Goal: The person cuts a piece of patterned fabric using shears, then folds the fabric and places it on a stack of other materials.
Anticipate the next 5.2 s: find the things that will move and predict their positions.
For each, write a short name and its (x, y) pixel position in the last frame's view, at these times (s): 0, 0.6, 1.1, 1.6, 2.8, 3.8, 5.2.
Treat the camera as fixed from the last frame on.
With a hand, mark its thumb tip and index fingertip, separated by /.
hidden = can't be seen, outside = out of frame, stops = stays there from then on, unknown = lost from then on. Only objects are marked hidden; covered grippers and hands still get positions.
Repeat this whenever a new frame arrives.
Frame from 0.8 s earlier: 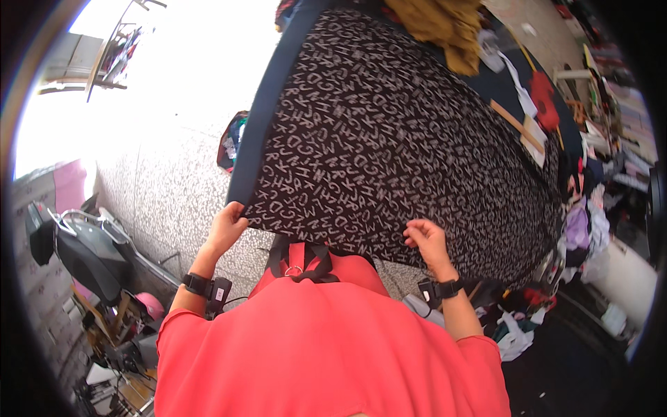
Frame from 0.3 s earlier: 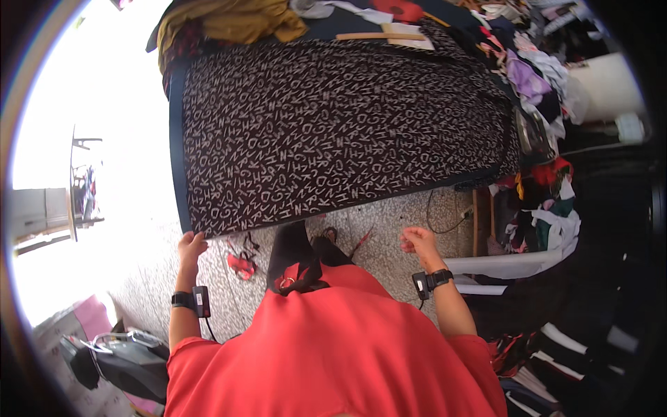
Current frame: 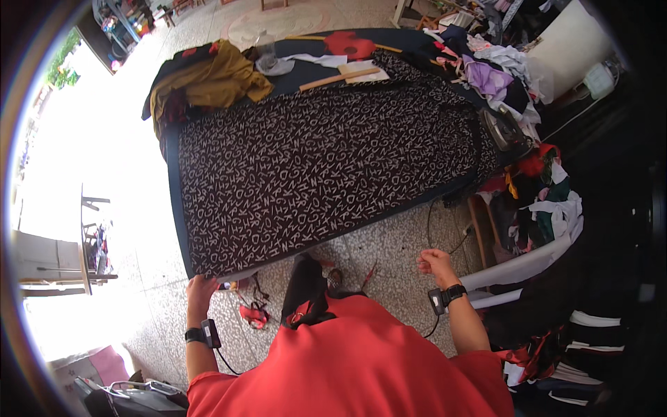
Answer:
large black letter-print fabric: (323, 167) (298, 191) (333, 180) (337, 166) (341, 194) stops
steam iron: (502, 130) (502, 130) (502, 130) (502, 130) (501, 125) (535, 145) hidden
dark iron rest pad: hidden hidden hidden (483, 120) (483, 120) (507, 128) hidden
left hand: (208, 279)/(207, 280) (210, 308)/(213, 309) (216, 270)/(204, 271) (415, 169)/(418, 162) (489, 133)/(487, 131) (496, 118)/(493, 118) (459, 166)/(450, 161)
right hand: (425, 252)/(422, 254) (459, 217)/(456, 214) (467, 169)/(485, 161) (483, 163)/(489, 153) (503, 124)/(501, 123) (535, 145)/(532, 143) (443, 86)/(441, 83)

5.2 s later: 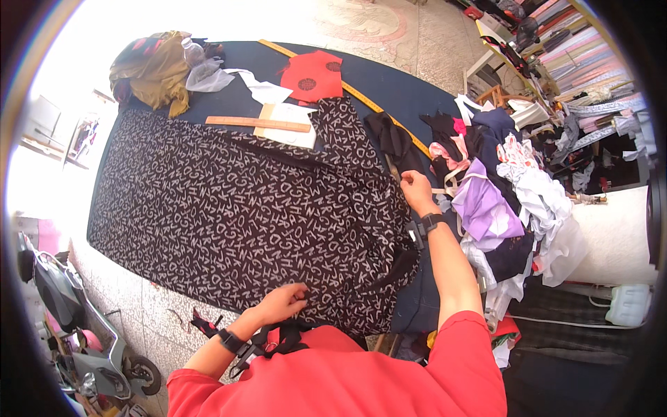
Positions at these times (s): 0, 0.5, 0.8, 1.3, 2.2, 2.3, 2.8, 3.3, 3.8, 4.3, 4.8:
large black letter-print fabric: (245, 219) (245, 219) (245, 219) (245, 219) (245, 219) (245, 219) (245, 219) (244, 233) (244, 226) (246, 221) (248, 233)
black fabric scrap: (389, 136) (402, 135) (403, 136) (419, 142) (419, 142) (419, 142) hidden hidden hidden hidden hidden
small folded letter-print fabric: (339, 125) (339, 125) (339, 125) (367, 127) (376, 120) stops
white notebook: (287, 125) (287, 125) (287, 125) (287, 125) (276, 119) (275, 118) (304, 91) stops
wooden ruler: (258, 123) (258, 123) (258, 123) (258, 123) (251, 123) (251, 124) (255, 105) (255, 99) stops
red fabric piece with dark circles: (313, 76) (313, 76) (313, 76) (313, 76) (313, 76) (313, 76) (324, 65) stops
left hand: (305, 305)/(306, 289) (286, 286)/(289, 286) (287, 288)/(289, 289) (286, 291)/(289, 289) (257, 277)/(262, 274) (247, 271)/(252, 267) (228, 263)/(233, 259) (197, 171)/(201, 164) (213, 141)/(213, 126) (202, 124)/(206, 109) (202, 123)/(203, 116)
right hand: (403, 182)/(405, 174) (406, 169)/(412, 164) (392, 151)/(396, 143) (382, 139)/(383, 132) (295, 136)/(317, 130) (290, 135)/(306, 134) (324, 107)/(327, 112) (328, 155)/(330, 151) (342, 127)/(344, 126) (344, 151)/(342, 147) (359, 162)/(358, 154)

